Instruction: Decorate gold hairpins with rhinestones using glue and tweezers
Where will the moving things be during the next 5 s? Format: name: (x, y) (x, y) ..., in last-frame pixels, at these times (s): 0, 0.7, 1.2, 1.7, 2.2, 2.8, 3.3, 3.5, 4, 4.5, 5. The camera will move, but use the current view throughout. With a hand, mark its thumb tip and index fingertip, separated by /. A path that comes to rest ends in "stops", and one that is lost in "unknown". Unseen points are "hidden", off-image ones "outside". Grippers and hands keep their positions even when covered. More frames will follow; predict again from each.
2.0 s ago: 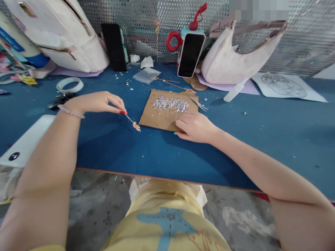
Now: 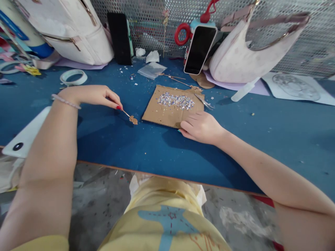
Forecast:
gold hairpin with ornate head: (128, 116) (136, 116) (137, 117) (137, 123) (142, 124) (140, 119) (138, 117) (136, 116) (134, 103) (143, 77) (153, 90)
left hand: (119, 109)/(120, 109) (127, 110)/(128, 111) (128, 111)/(128, 113) (130, 115)/(129, 116) (134, 117)/(134, 117) (132, 113)/(131, 113) (130, 112)/(128, 110) (127, 111)/(126, 109) (123, 101)/(122, 99) (130, 80)/(131, 79) (140, 89)/(143, 91)

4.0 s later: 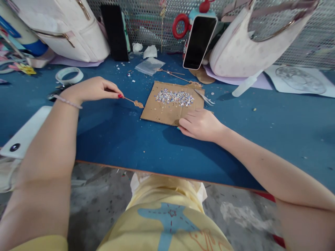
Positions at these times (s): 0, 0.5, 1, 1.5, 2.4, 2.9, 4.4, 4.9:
gold hairpin with ornate head: (132, 101) (141, 73) (151, 87) (170, 119) (166, 122) (167, 122) (169, 116) (170, 116)
white glue bottle with yellow label: (244, 86) (244, 86) (244, 86) (244, 86) (244, 86) hidden (233, 91) (234, 91)
left hand: (121, 99)/(120, 96) (127, 77)/(128, 76) (137, 86)/(140, 88) (157, 113)/(160, 116) (154, 115)/(157, 118) (155, 115)/(158, 118) (157, 113)/(158, 115) (158, 114)/(158, 116)
right hand: (179, 125)/(187, 126) (179, 125)/(185, 126) (178, 125)/(184, 127) (180, 128)/(189, 129) (250, 89)/(284, 65) unknown

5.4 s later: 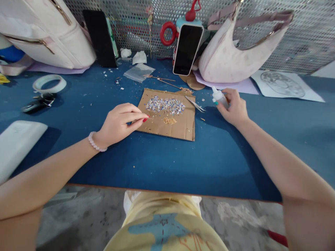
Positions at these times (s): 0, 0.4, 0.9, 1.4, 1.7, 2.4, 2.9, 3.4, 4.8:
gold hairpin with ornate head: (161, 119) (160, 114) (156, 111) (157, 111) (157, 112) (162, 123) (163, 126) (163, 128) (167, 132)
white glue bottle with yellow label: (220, 98) (220, 99) (219, 99) (218, 100) (217, 100) (198, 131) (191, 134) (188, 136) (174, 160)
left hand: (145, 118)/(148, 119) (140, 115)/(145, 116) (136, 111)/(143, 114) (138, 112)/(144, 115) (138, 112)/(144, 115) (147, 123)/(149, 123) (149, 126)/(150, 127) (151, 128)/(152, 129) (155, 136)/(152, 137)
right hand: (215, 105)/(220, 92) (215, 105)/(219, 93) (215, 106)/(218, 94) (214, 106)/(217, 94) (214, 107)/(217, 94) (191, 134)/(191, 125) (185, 137)/(185, 130) (182, 139)/(182, 133) (171, 167)/(168, 155)

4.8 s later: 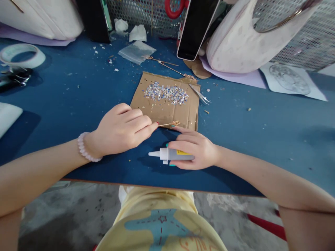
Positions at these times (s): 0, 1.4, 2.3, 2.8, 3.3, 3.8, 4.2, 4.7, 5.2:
white glue bottle with yellow label: (174, 154) (196, 119) (196, 118) (196, 118) (196, 118) (196, 119) (196, 118) (200, 113) (201, 99)
left hand: (154, 128)/(150, 129) (152, 120)/(153, 121) (152, 121)/(151, 123) (152, 121)/(151, 123) (152, 121)/(151, 123) (153, 122)/(151, 123) (152, 122)/(151, 123) (153, 125)/(156, 121) (153, 122)/(156, 119)
right hand: (171, 162)/(168, 150) (191, 114)/(197, 117) (191, 113)/(198, 116) (191, 113)/(197, 116) (192, 112)/(197, 116) (193, 112)/(197, 116) (193, 112)/(198, 116) (198, 109)/(200, 108) (203, 91)/(198, 97)

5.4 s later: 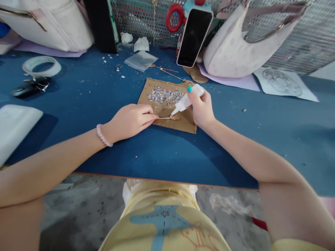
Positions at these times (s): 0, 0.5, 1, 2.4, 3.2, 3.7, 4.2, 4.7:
right hand: (188, 89)/(188, 98) (186, 93)/(187, 101) (186, 94)/(188, 102) (187, 92)/(190, 102) (187, 92)/(190, 102) (186, 93)/(189, 102) (185, 94)/(187, 104) (185, 95)/(187, 105)

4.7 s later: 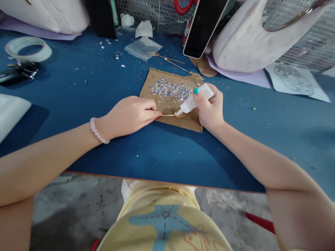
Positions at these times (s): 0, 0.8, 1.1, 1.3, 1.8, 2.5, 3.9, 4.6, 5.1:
gold hairpin with ornate head: (172, 115) (172, 115) (172, 114) (171, 114) (171, 114) (169, 110) stops
white glue bottle with yellow label: (196, 98) (198, 100) (199, 100) (201, 100) (202, 98) (200, 113) (193, 113) (196, 114) (197, 111)
right hand: (194, 88)/(194, 100) (194, 91)/(196, 101) (194, 92)/(197, 102) (197, 92)/(200, 102) (205, 96)/(197, 94) (194, 115)/(198, 110) (186, 117)/(191, 109) (190, 118)/(193, 110) (192, 112)/(196, 107)

